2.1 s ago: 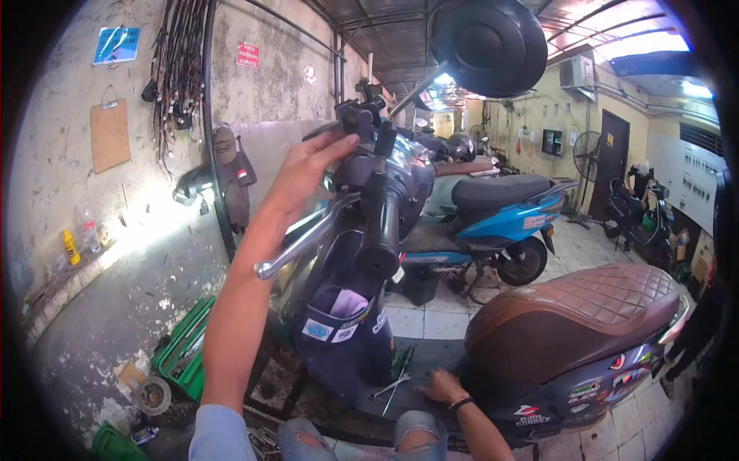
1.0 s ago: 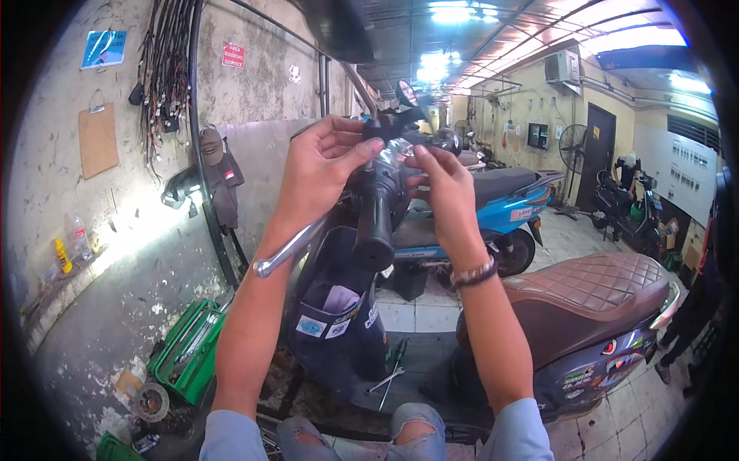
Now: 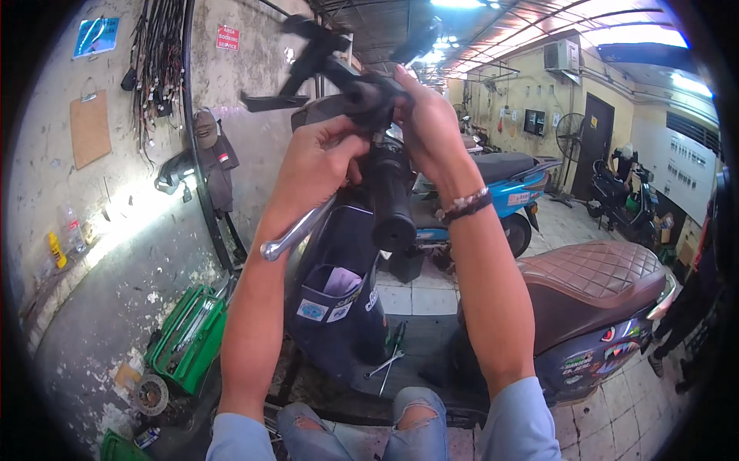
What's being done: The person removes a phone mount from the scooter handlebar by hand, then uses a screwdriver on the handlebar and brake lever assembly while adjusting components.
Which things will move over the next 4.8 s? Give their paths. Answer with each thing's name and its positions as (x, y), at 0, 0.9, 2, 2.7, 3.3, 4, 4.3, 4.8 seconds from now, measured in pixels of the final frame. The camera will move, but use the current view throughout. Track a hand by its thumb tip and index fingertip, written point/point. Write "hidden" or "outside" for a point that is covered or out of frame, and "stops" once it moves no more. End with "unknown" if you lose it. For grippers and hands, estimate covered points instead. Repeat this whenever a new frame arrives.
round black mirror with attached phone mount: (369, 95) (390, 93) (411, 98) (391, 96) (396, 91) (404, 96) (389, 95) (395, 84)
left hand: (371, 129)/(374, 135) (393, 122)/(379, 111) (385, 136)/(385, 125) (401, 129)/(382, 107) (386, 131)/(371, 134) (391, 127)/(394, 112) (395, 123)/(387, 105) (304, 78)/(315, 77)
right hand: (403, 65)/(375, 74) (438, 149)/(431, 142) (403, 69)/(374, 86) (419, 134)/(428, 122) (423, 72)/(406, 85) (530, 82)/(510, 80) (477, 60)/(475, 88) (432, 42)/(401, 59)

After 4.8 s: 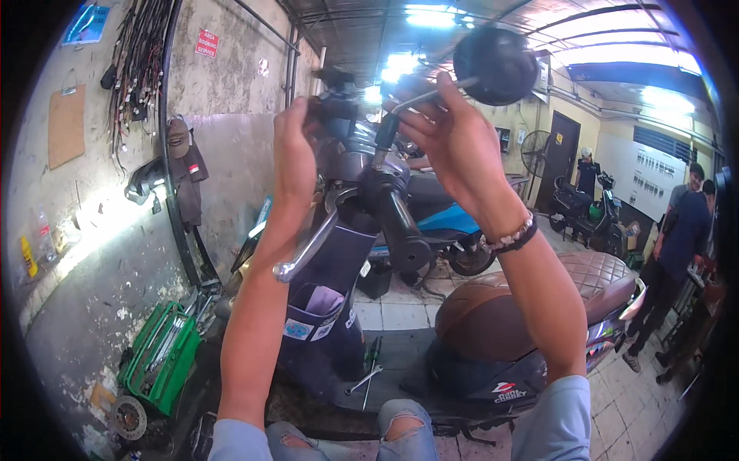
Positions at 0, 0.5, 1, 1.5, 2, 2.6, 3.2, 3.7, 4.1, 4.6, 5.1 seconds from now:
round black mirror with attached phone mount: (398, 111) (401, 116) (411, 116) (424, 67) (382, 119) (401, 121) (389, 115) (409, 110) (396, 116) (401, 117) (394, 113)
left hand: (311, 95)/(316, 94) (347, 119)/(361, 119) (407, 144)/(388, 130) (386, 132)/(379, 97) (261, 124)/(261, 106) (390, 135)/(393, 135) (396, 138)/(388, 124) (342, 97)/(347, 93) (318, 132)/(321, 113) (396, 137)/(404, 144) (398, 136)/(384, 113)
right hand: (441, 75)/(405, 86) (378, 69)/(364, 91) (414, 71)/(390, 65) (405, 86)/(401, 84) (436, 73)/(406, 79) (372, 70)/(354, 77) (350, 78)/(374, 91) (446, 74)/(429, 70) (450, 80)/(423, 75) (391, 55)/(365, 78) (472, 93)/(466, 76)

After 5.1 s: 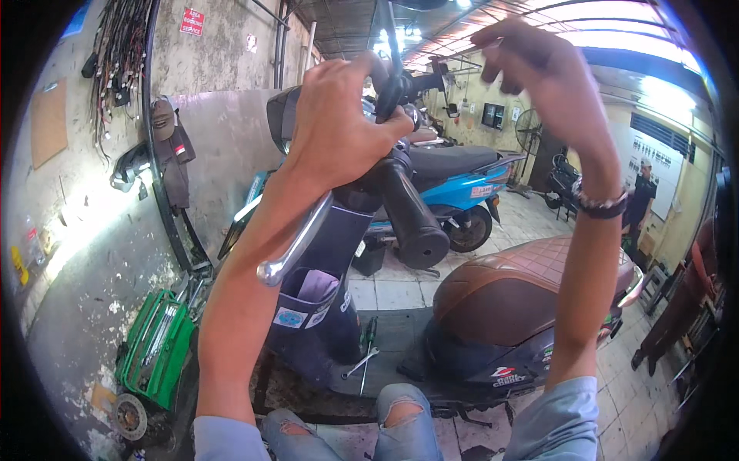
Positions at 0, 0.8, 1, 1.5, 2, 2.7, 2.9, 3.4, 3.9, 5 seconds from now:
round black mirror with attached phone mount: (397, 78) (401, 76) (397, 81) (430, 116) (492, 200) (400, 342) stops
left hand: (398, 106)/(383, 81) (294, 52)/(315, 64) (241, 86)/(269, 75) (385, 119)/(391, 109) (391, 144)/(387, 128) (393, 146)/(380, 132) (373, 146)/(359, 141) (357, 151)/(359, 140) (357, 146)/(361, 126) (308, 246)/(352, 234)
right hand: (486, 61)/(477, 43) (440, 46)/(408, 59) (435, 47)/(397, 55) (358, 42)/(342, 75) (490, 149)/(471, 155) (400, 332)/(408, 326) (379, 334)/(383, 323) (371, 339)/(380, 338) (373, 334)/(378, 334) (373, 325)/(377, 330)

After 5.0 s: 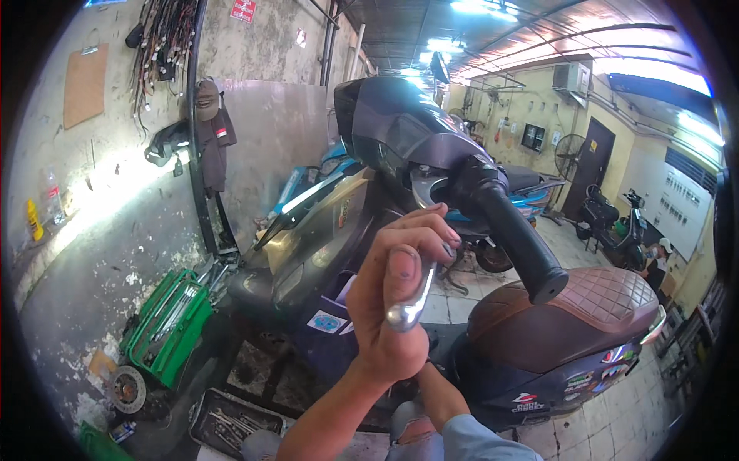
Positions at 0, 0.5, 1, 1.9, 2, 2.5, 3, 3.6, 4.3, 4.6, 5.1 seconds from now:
long screwdriver with green and black handle: hidden hidden hidden (476, 385) (477, 387) (489, 375) (516, 403) (208, 422) (324, 314) (317, 304) (325, 298)
left hand: (403, 253)/(447, 245) (420, 258)/(450, 237) (386, 259)/(399, 217) (442, 313)/(427, 340) (435, 317)/(424, 344) (390, 273)/(381, 292) (303, 201)/(310, 218) (311, 148)/(315, 170) (424, 235)/(436, 268) (417, 222)/(424, 256) (407, 219)/(397, 254)
right hand: (399, 335)/(402, 341) (395, 338)/(399, 343) (403, 316)/(409, 323) (496, 333)/(466, 350) (513, 333)/(479, 358) (482, 304)/(501, 298) (491, 321)/(521, 332) (166, 269)/(193, 319) (245, 208)/(284, 236) (239, 198)/(284, 227) (256, 194)/(304, 201)

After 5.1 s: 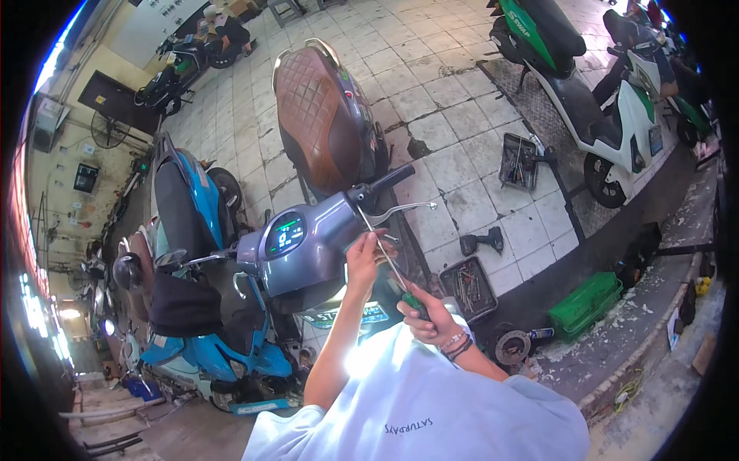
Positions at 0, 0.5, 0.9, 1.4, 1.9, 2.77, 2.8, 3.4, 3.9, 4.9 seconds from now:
right hand: (417, 284)/(396, 273) (407, 296)/(408, 266) (424, 310)/(412, 308) (418, 316)/(416, 308) (422, 308)/(415, 296) (432, 314)/(415, 320) (423, 316)/(420, 314) (410, 321)/(428, 292) (415, 315)/(424, 296) (425, 312)/(410, 305)

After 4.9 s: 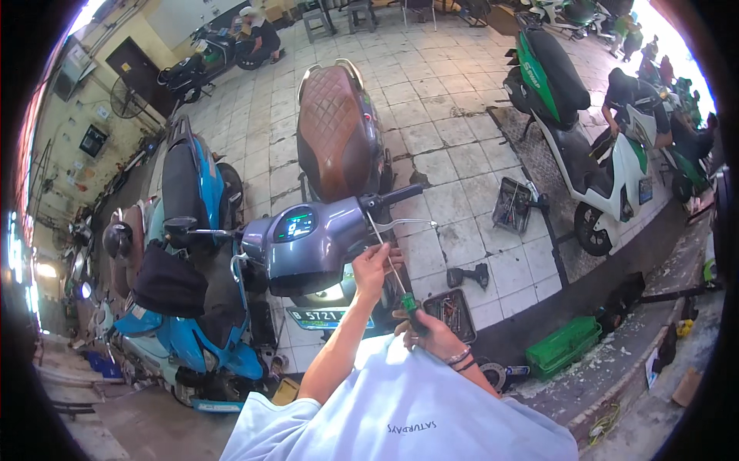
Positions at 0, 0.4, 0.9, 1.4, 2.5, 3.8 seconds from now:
left hand: (386, 241)/(391, 241) (353, 270)/(361, 259) (250, 269)/(255, 272) (265, 275)/(268, 281) stops
right hand: (415, 317)/(400, 312) (420, 309)/(424, 303) (424, 307)/(422, 299) (440, 308)/(433, 316) (437, 307)/(430, 308) (448, 300)/(422, 313)

